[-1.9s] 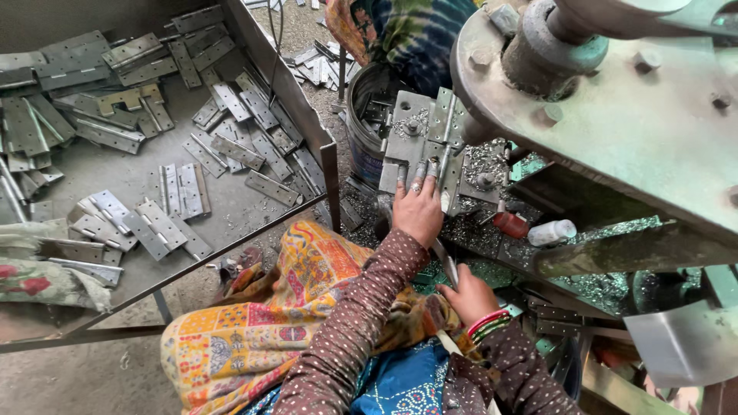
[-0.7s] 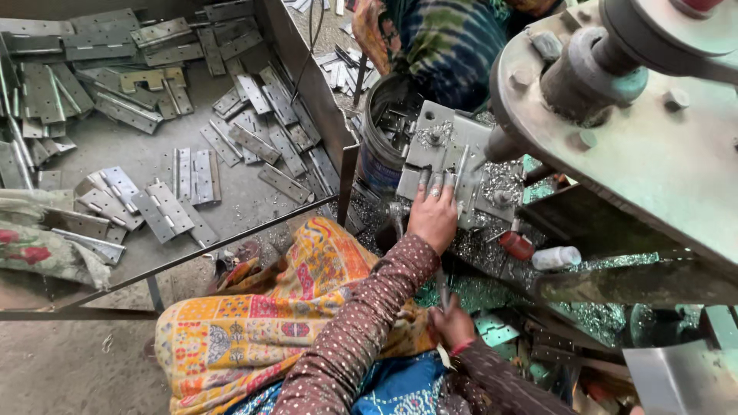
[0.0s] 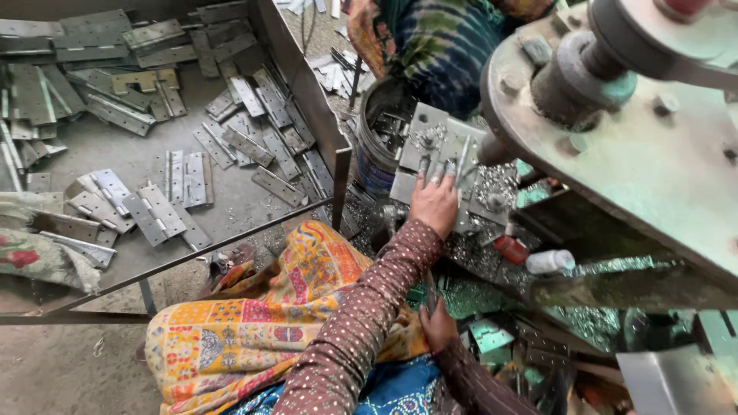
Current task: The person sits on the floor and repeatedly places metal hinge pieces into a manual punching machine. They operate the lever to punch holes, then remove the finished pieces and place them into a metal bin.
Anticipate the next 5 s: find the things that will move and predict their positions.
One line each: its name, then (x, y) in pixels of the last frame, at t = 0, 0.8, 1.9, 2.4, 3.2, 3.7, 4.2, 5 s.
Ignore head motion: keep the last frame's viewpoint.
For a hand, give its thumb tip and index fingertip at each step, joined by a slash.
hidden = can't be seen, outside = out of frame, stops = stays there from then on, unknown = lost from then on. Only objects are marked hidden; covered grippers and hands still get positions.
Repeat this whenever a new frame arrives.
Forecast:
metal machine lever: (429, 290) (447, 284) (439, 283) (432, 286) (435, 287) (460, 282) (460, 281) (449, 274)
steel hinge: (461, 157) (454, 194) (456, 189) (459, 169) (462, 144) stops
steel hinge: (197, 179) (197, 179) (197, 179) (197, 179) (197, 179) (197, 179) (218, 201) (451, 207)
left hand: (452, 190)/(453, 183) (448, 229)/(450, 209) (447, 215)/(444, 202) (451, 202)/(448, 190) (453, 172)/(452, 171) (246, 176)/(218, 160) (214, 215)/(207, 207) (447, 229)/(437, 204)
right hand: (426, 303)/(442, 296) (438, 305)/(457, 299) (429, 305)/(443, 299) (425, 305)/(441, 298) (429, 304)/(444, 306) (444, 301)/(466, 297) (445, 296)/(467, 288) (440, 301)/(461, 296)

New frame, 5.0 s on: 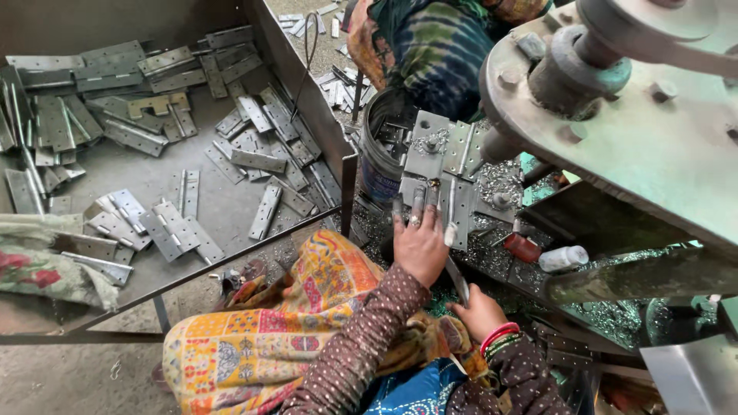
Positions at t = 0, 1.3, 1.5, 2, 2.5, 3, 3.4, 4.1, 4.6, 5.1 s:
metal machine lever: (455, 278) (453, 277) (446, 289) (449, 290) (449, 288) (455, 278) (456, 280) (457, 279) (449, 288) (444, 288)
steel hinge: (451, 210) (458, 177) (464, 177) (464, 165) (465, 151) (463, 169) (460, 195) (445, 181) (466, 192) (462, 177)
left hand: (448, 232)/(437, 208) (449, 200)/(447, 190) (454, 206)/(449, 197) (450, 199)/(454, 192) (454, 179)/(452, 179) (458, 205)/(459, 185) (469, 220)/(468, 214) (446, 200)/(427, 182) (458, 232)/(453, 216) (452, 208)/(452, 201)
right hand: (448, 306)/(469, 299) (450, 302)/(461, 302) (438, 307)/(450, 300) (443, 313)/(459, 309) (445, 310)/(460, 310) (450, 305)/(467, 303) (451, 302)/(466, 300) (450, 303)/(467, 299) (443, 307)/(455, 307) (440, 304)/(452, 299)

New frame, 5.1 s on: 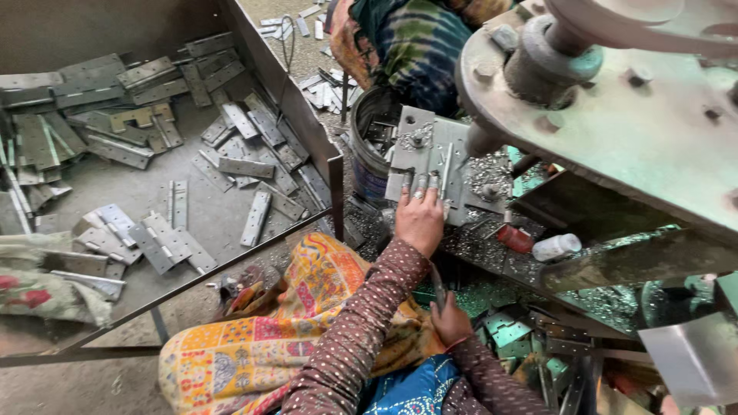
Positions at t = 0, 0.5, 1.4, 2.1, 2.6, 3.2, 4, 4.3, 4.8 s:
steel hinge: (446, 173) (448, 156) (448, 142) (448, 142) (448, 142) hidden hidden hidden hidden
steel hinge: (255, 218) (255, 218) (251, 215) (440, 198) (436, 185) (440, 161) (440, 149) (437, 208) (425, 179)
left hand: (438, 205)/(437, 198) (438, 188)/(437, 185) (247, 224)/(239, 209) (444, 226)/(433, 199) (433, 215)/(432, 202) (437, 200)/(435, 195) (436, 190)/(437, 188) (430, 231)/(435, 216) (424, 197)/(431, 186)
right hand: (434, 301)/(445, 295) (434, 303)/(451, 301) (444, 304)/(462, 302) (441, 301)/(462, 294) (431, 306)/(446, 296) (437, 305)/(452, 299) (432, 307)/(451, 307) (435, 301)/(452, 295) (437, 301)/(455, 297)

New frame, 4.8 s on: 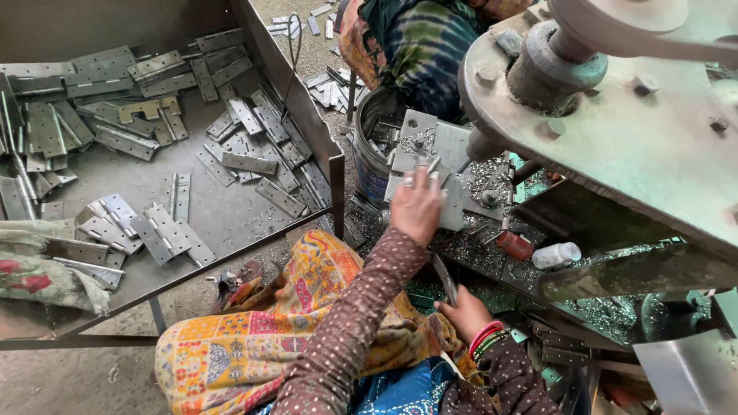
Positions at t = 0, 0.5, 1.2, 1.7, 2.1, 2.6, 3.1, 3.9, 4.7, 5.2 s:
metal machine lever: (444, 278) (447, 280) (445, 275) (440, 290) (445, 279) (440, 280) (431, 282) (445, 279) (455, 272) (460, 274)
steel hinge: (431, 179) (445, 193) (446, 178) (449, 175) (448, 174) (452, 149) (451, 138) (450, 188) (448, 128) hidden
steel hinge: (159, 233) (159, 233) (159, 233) (159, 233) (159, 233) (159, 233) (159, 233) (159, 233) (159, 233) (142, 243)
left hand: (430, 198)/(437, 186) (452, 234)/(440, 208) (439, 208)/(439, 199) (440, 204)/(439, 197) (439, 203)/(438, 199) (445, 185)/(446, 180) (446, 162)/(445, 156) (440, 222)/(439, 214) (414, 181)/(414, 164) (181, 243)/(150, 237)
right hand: (438, 302)/(456, 299) (436, 302)/(454, 297) (435, 306)/(452, 304) (435, 303)/(447, 303) (439, 301)/(454, 303) (433, 298)/(443, 298) (426, 296)/(441, 292) (434, 298)/(448, 296) (448, 294)/(465, 284) unknown

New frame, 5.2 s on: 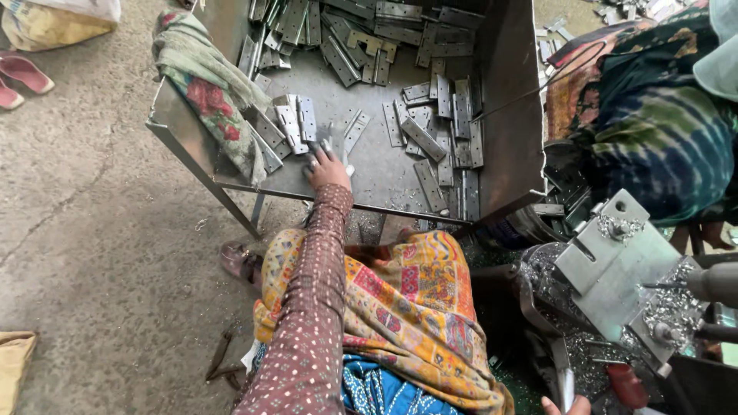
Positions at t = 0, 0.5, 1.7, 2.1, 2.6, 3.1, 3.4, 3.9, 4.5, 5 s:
metal machine lever: (561, 370) (562, 374) (556, 365) (559, 374) (527, 368) (533, 368) (521, 368) (530, 364) (556, 367) (556, 368)
steel hinge: hidden hidden (576, 224) (617, 315) (635, 301) (639, 283) (646, 273) (661, 254) (637, 314) (618, 299)
steel hinge: (325, 148) (341, 163) (380, 154) stops
left hand: (341, 165)/(325, 144) (333, 179)/(324, 166) (559, 255)/(573, 239) (624, 346)/(624, 309) (624, 322)/(631, 308) (622, 304)/(629, 291) (635, 298)/(635, 288) (645, 282)/(652, 270) (661, 340)/(661, 332) (620, 322)/(621, 295)

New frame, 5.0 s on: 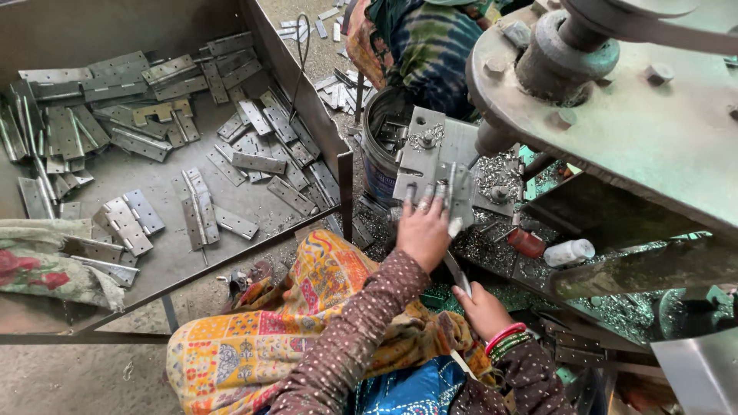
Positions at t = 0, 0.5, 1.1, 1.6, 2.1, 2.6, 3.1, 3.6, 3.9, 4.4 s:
metal machine lever: (457, 273) (449, 278) (445, 280) (442, 286) (463, 280) (454, 272) (457, 270) (455, 277) (453, 288) (456, 271)
steel hinge: (451, 194) (450, 189) (458, 154) (464, 139) (462, 141) (462, 141) (462, 141) (462, 141) (462, 141) hidden
steel hinge: (201, 217) (201, 217) (201, 217) (201, 217) (177, 229) (198, 228) (411, 181) (461, 186) (462, 192) (460, 159)
left hand: (449, 213)/(439, 193) (436, 207)/(437, 190) (450, 187)/(448, 178) (454, 173)/(452, 162) (217, 214)/(183, 211) (225, 230)/(200, 228) (419, 214)/(408, 184) (460, 205)/(453, 185) (452, 204)/(452, 188) (449, 198)/(449, 193)
right hand: (458, 286)/(470, 296) (451, 300)/(463, 304) (443, 301)/(456, 301) (440, 302)/(453, 302) (463, 298)/(476, 308) (453, 287)/(466, 302) (457, 289)/(472, 297) (453, 296)/(463, 304) stops

